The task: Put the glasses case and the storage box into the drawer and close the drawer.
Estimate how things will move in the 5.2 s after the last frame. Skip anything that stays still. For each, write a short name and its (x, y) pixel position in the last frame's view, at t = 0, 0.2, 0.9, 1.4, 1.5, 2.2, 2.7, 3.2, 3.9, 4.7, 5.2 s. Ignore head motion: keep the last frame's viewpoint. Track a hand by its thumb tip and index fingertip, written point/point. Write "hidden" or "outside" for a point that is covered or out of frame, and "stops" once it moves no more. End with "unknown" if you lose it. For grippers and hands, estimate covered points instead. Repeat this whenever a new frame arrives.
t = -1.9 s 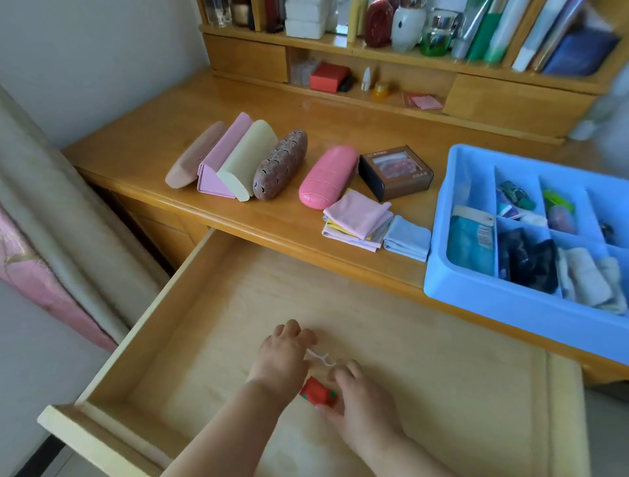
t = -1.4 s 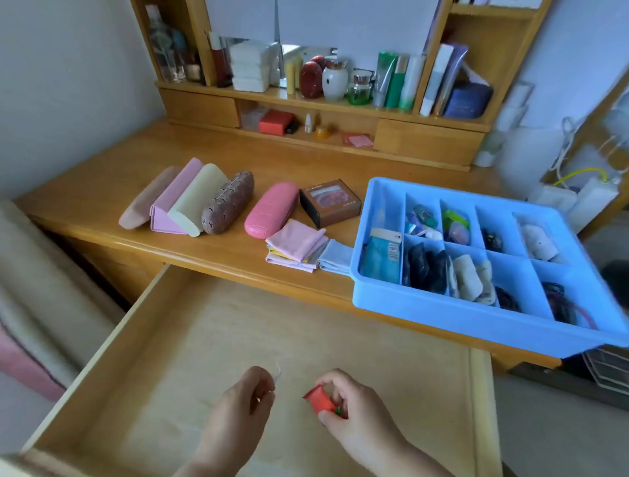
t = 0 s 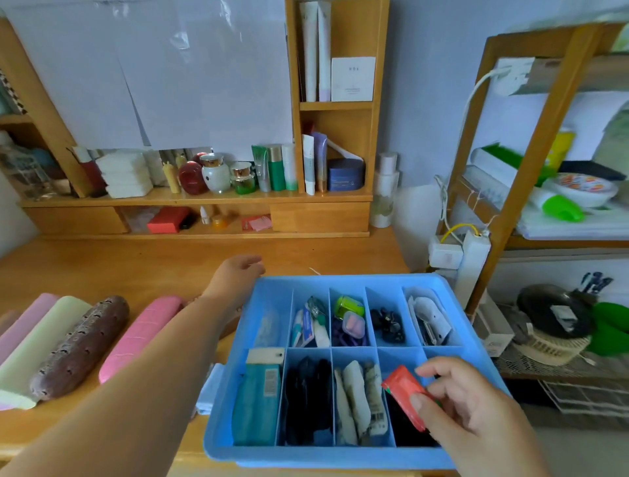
small red packet: (406, 393) (427, 381) (407, 313) (367, 341) (371, 335) (296, 363) (273, 377) (299, 352) (251, 378) hidden hidden
teal tissue pack: (258, 398) (258, 398) (258, 398) (258, 398) (258, 398) (258, 401) (252, 408) (259, 397) (183, 365) (201, 384) (221, 381)
left hand: (263, 262)/(262, 254) (274, 340)/(278, 307) (239, 412)/(258, 371) (247, 399)/(258, 373) (249, 407)/(269, 385) (264, 424)/(284, 363) (267, 412)/(275, 377) (270, 362)/(269, 360) (169, 344)/(176, 362) (185, 355)/(190, 370) (203, 346)/(202, 356)
right hand: (405, 410)/(408, 393) (435, 387)/(439, 390) (418, 313)/(406, 298) (377, 338)/(365, 337) (382, 333)/(368, 331) (304, 355)/(293, 353) (275, 359)/(268, 362) (309, 345)/(297, 344) (261, 347)/(250, 358) (257, 359)/(259, 374) (246, 357)/(251, 371)

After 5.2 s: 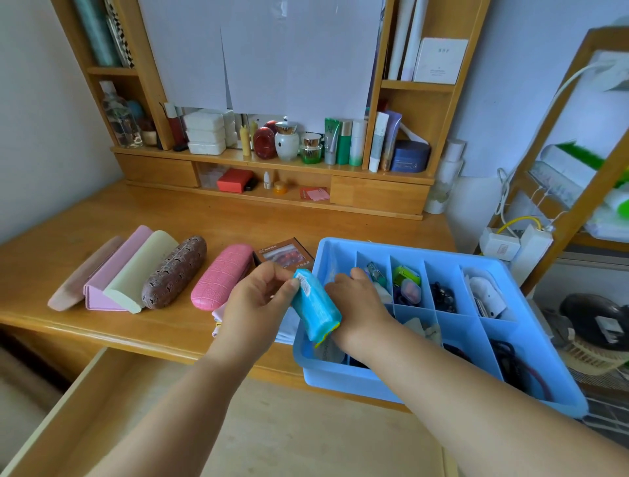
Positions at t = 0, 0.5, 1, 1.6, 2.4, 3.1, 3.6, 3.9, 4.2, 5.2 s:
teal tissue pack: (316, 306) (328, 331) (328, 332) (327, 336) (338, 265) stops
blue divided storage box: (428, 320) (428, 320) (428, 320) (428, 320) (428, 320) (428, 320) (428, 320) (428, 320) (424, 327) (410, 264)
left hand: (295, 279)/(297, 286) (332, 302)/(332, 302) (341, 329)/(343, 303) (342, 325)/(340, 314) (349, 329)/(358, 314) (386, 332)/(394, 334) (538, 410)/(468, 402) (497, 423)/(509, 399) (308, 291)/(305, 275) (313, 239)/(312, 236)
right hand: (321, 298)/(324, 311) (353, 326)/(343, 310) (347, 325)/(330, 316) (345, 330)/(333, 327) (525, 354)/(518, 328) (525, 357)/(508, 328) (524, 353)/(507, 329) (522, 352)/(520, 316) (528, 320)/(512, 320) (487, 249)/(496, 237)

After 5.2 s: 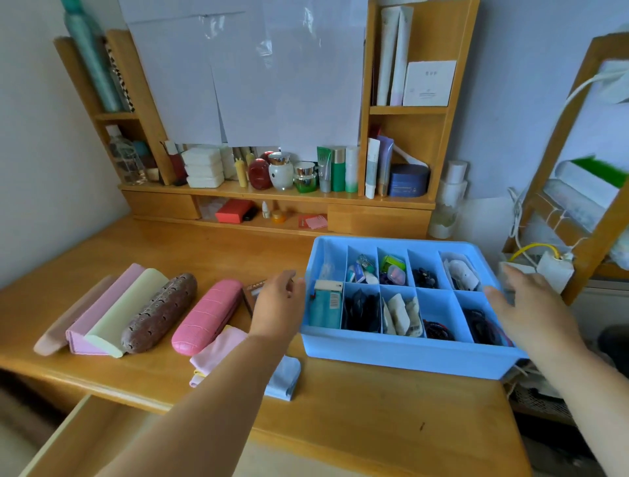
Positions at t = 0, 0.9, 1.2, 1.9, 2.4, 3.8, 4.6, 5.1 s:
folded light blue cloth: (283, 378) (292, 393) (292, 391) (286, 383) stops
stack of pink and yellow cloths: (216, 354) (216, 354) (234, 353) (285, 410) (289, 407) stops
bright pink oval glasses case: (207, 316) (207, 316) (207, 316) (207, 316) (210, 307) (166, 466) outside outside
left hand: (297, 277)/(299, 273) (282, 418)/(288, 402) (234, 377)/(232, 364) (225, 386)/(226, 375) (219, 328)/(192, 305) (172, 438)/(205, 410) (117, 470)/(146, 460) outside
right hand: (493, 285)/(503, 270) (306, 389)/(298, 380) (302, 384)/(295, 376) (291, 373)/(303, 350) (271, 378)/(262, 382) (171, 442)/(173, 412) outside outside

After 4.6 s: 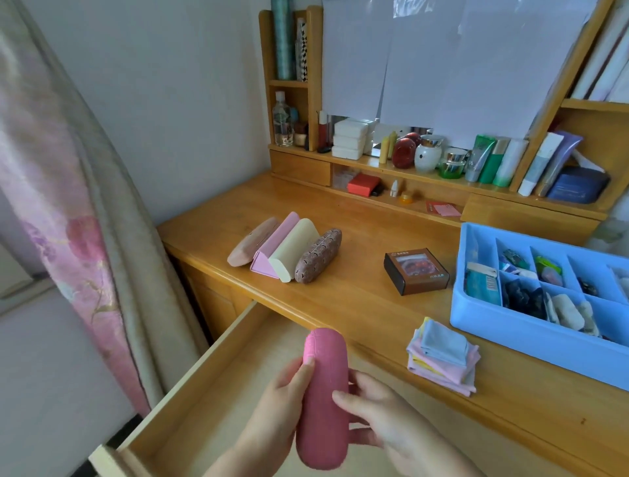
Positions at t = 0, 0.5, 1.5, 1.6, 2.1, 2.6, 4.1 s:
folded light blue cloth: (444, 342) (444, 342) (444, 342) (444, 342) (444, 342) (444, 342) (454, 322)
bright pink oval glasses case: (323, 398) (206, 423) hidden hidden (199, 426) stops
brown patterned glasses case: (318, 255) (318, 255) (330, 249) (343, 267) (372, 407) (376, 430) (351, 413)
left hand: (318, 359)/(332, 361) (176, 404)/(181, 385) (326, 262)/(316, 242) (336, 270)/(337, 265) (404, 436)/(361, 418) (365, 444)/(371, 441) (324, 394)/(339, 403)
right hand: (328, 397)/(323, 374) (209, 428)/(222, 432) (344, 312)/(346, 300) (363, 298)/(360, 292) (386, 371)/(348, 367) (411, 394)/(361, 395) (456, 326)/(451, 331)

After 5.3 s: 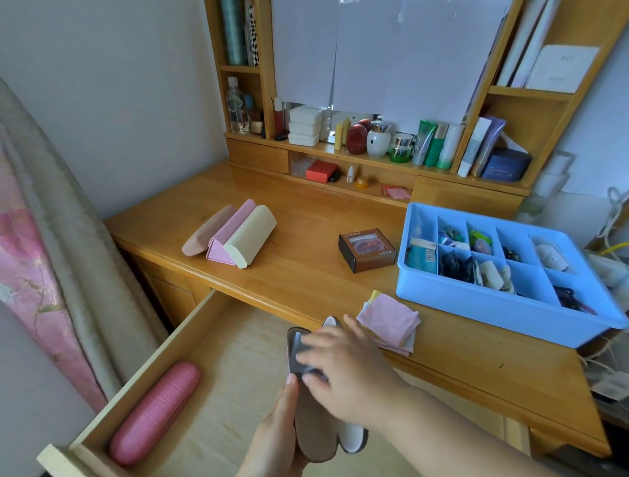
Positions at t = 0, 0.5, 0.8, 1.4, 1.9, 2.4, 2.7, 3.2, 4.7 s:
folded light blue cloth: (300, 351) (290, 353) (290, 353) (284, 355) (292, 356) (287, 354) (290, 353) (293, 341) hidden
stack of pink and yellow cloths: (388, 322) (378, 318) (381, 314) (376, 315) (378, 316) (389, 336) (358, 355) (320, 363) hidden
brown patterned glasses case: (322, 403) (307, 384) (307, 384) (302, 386) (308, 387) (304, 384) (313, 380) (306, 355) (329, 375)
left hand: (296, 376)/(316, 379) (281, 372)/(295, 377) (282, 374)/(295, 382) (276, 372)/(291, 383) (283, 379)/(298, 386) (279, 371)/(298, 379) (290, 369)/(311, 362) (300, 368)/(317, 347) (319, 360)/(341, 354)
right hand: (307, 366)/(299, 364) (385, 322)/(392, 334) (387, 328)/(378, 327) (381, 319)/(377, 321) (388, 307)/(384, 314) (387, 331)/(392, 331) (355, 355)/(359, 348) (320, 397)/(326, 373) (322, 368)/(337, 324)

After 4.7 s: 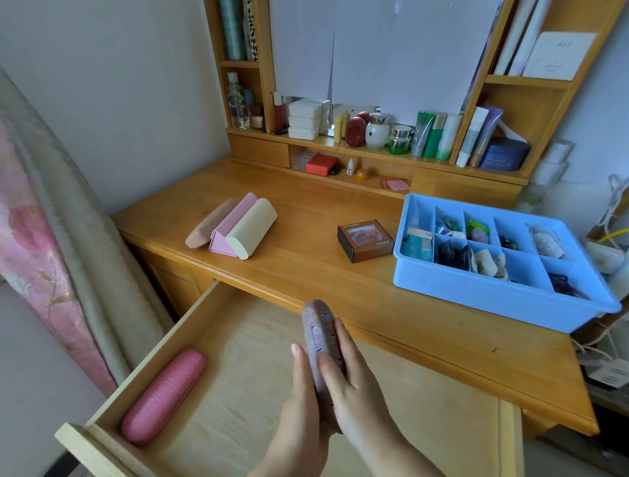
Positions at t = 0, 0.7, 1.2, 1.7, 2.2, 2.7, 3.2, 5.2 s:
brown patterned glasses case: (322, 354) (264, 412) (179, 400) (175, 371) stops
cream glasses case: (252, 227) (252, 227) (252, 227) (252, 227) (267, 219) (251, 295) (241, 341) (196, 333)
light pink triangular glasses case: (231, 224) (231, 224) (231, 224) (231, 224) (231, 224) (231, 224) (231, 224) (260, 370)
left hand: (314, 342)/(336, 338) (252, 396)/(256, 382) (141, 420)/(164, 400) (209, 321)/(210, 297) (257, 241)/(254, 216) (247, 330)/(243, 304) (200, 397)/(202, 371) (200, 344)/(207, 332)
right hand: (318, 350)/(333, 310) (268, 416)/(272, 409) (190, 403)/(208, 417) (261, 282)/(264, 292) (288, 287)/(290, 270) (259, 316)/(260, 295) (262, 336)/(258, 328) (243, 387)/(255, 346)

